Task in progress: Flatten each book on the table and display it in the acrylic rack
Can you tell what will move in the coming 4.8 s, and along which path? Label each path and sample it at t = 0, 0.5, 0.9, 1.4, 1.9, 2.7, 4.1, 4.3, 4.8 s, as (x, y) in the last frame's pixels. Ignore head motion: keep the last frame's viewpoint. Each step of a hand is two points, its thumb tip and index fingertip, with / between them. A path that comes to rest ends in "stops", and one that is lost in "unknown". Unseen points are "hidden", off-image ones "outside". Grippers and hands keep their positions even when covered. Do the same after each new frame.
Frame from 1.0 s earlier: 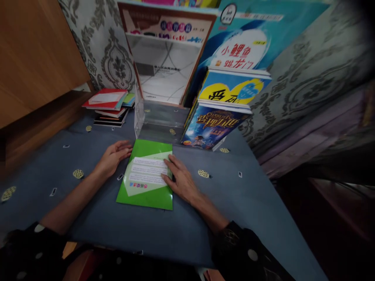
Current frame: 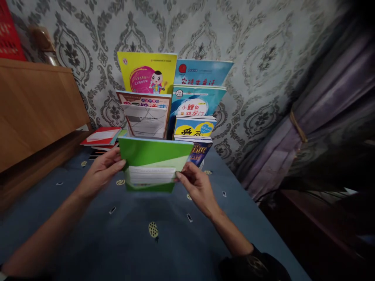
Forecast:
green picture book: (153, 165) (154, 222) (154, 223) (154, 225) (154, 224) (154, 223) stops
left hand: (128, 162)/(133, 152) (122, 235)/(140, 229) (131, 201)/(137, 190) (149, 196)/(155, 186) (166, 191)/(171, 184) (167, 210)/(176, 203) outside/(175, 271) outside/(162, 277) outside/(131, 279)
right hand: (176, 174)/(174, 172) (178, 219)/(167, 218) (168, 207)/(162, 199) (168, 208)/(163, 196) (168, 209)/(164, 197) (173, 225)/(167, 212) outside/(174, 273) outside/(174, 274) outside/(172, 276)

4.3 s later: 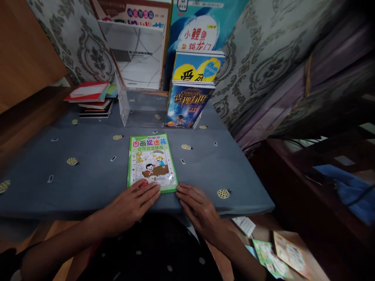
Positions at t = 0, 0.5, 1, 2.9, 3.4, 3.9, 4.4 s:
green picture book: (151, 162) (151, 164) (151, 164) (149, 147) (148, 132) (141, 93) (131, 17)
left hand: (141, 204)/(162, 195) (115, 208)/(138, 198) (122, 190)/(139, 183) unknown
right hand: (183, 201)/(171, 192) (181, 199)/(169, 193) (159, 194)/(150, 184) (165, 140)/(155, 139) (170, 134)/(172, 120) (160, 102)/(157, 94) (164, 28)/(160, 31)

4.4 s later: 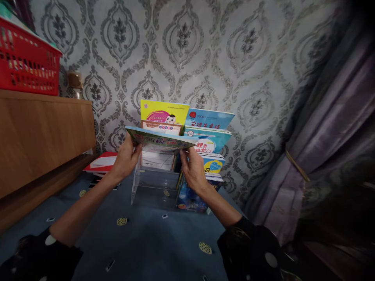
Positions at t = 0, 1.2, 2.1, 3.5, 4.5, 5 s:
red picture book: (102, 162) (102, 162) (102, 162) (102, 162) (107, 163) (95, 194)
left hand: (141, 143)/(139, 135) (142, 145)/(142, 143) (142, 144)/(142, 142) (138, 148)/(137, 141) (104, 175)/(112, 170) (90, 217)/(100, 212)
right hand: (181, 151)/(178, 149) (176, 148)/(176, 140) (173, 154)/(173, 141) (172, 163)/(169, 150) (166, 242)/(157, 234) (165, 243)/(157, 239)

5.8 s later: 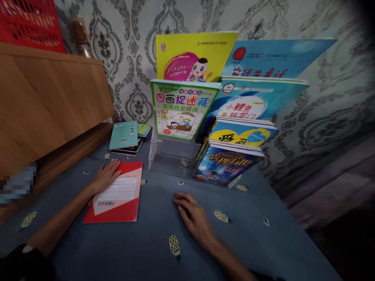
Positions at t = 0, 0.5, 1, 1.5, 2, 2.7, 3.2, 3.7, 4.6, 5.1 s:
red picture book: (117, 191) (129, 220) (167, 233) (168, 233) (166, 234) (171, 235) (172, 235) (166, 244) (155, 226) (158, 207)
left hand: (119, 171)/(119, 161) (132, 191)/(133, 176) (147, 182)/(148, 168) (159, 194)/(157, 174) (159, 197)/(162, 183) (189, 203)/(192, 189) (192, 203)/(196, 194) (193, 242)/(201, 218) outside/(182, 245) (163, 258)/(182, 219)
right hand: (179, 206)/(172, 204) (178, 209)/(169, 204) (181, 213)/(177, 199) (183, 215)/(178, 199) (185, 216)/(180, 201) (195, 211)/(193, 189) (199, 207)/(200, 186) (199, 207)/(194, 189) (196, 206)/(190, 192) (192, 207)/(185, 195)

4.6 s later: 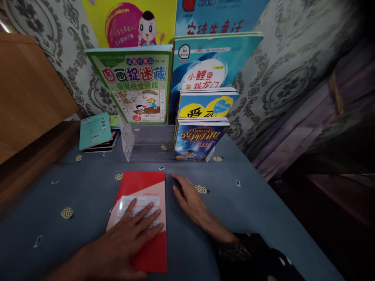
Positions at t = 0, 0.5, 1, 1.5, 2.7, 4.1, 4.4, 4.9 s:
red picture book: (139, 215) (139, 198) stops
left hand: (147, 270)/(164, 227) (148, 243)/(162, 203) (127, 172)/(128, 163) (134, 172)/(135, 163) (158, 172)/(165, 165) (157, 186)/(165, 180) (155, 199)/(168, 192) (148, 231)/(169, 226)
right hand: (175, 187)/(169, 175) (172, 188)/(165, 179) (160, 197)/(156, 183) (160, 198)/(155, 183) (159, 198)/(156, 183) (161, 171)/(153, 165) (159, 173)/(153, 165) (158, 175)/(153, 166)

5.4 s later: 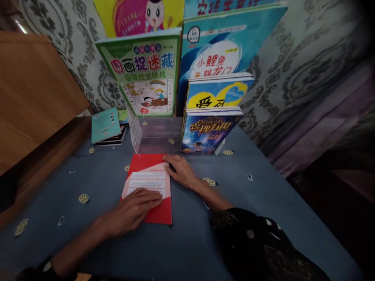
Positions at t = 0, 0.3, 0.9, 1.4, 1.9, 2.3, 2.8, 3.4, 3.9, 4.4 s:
red picture book: (148, 187) (147, 188) (149, 189) (149, 189) (147, 185) (146, 187) (147, 186) (146, 189) (153, 197) (149, 225)
left hand: (148, 207)/(166, 202) (135, 169)/(144, 164) (127, 160)/(137, 153) (127, 161)/(137, 154) (127, 161)/(137, 157) (127, 162)/(137, 160) (129, 161)/(137, 160) (130, 164)/(139, 160) (133, 170)/(142, 166) (141, 183)/(153, 180)
right hand: (167, 167)/(161, 159) (167, 167)/(160, 159) (137, 171)/(132, 166) (129, 176)/(125, 169) (117, 212)/(112, 200) (106, 236)/(106, 211) (128, 234)/(126, 208) (154, 204)/(154, 183) (162, 178)/(160, 165) (181, 255)/(166, 237)

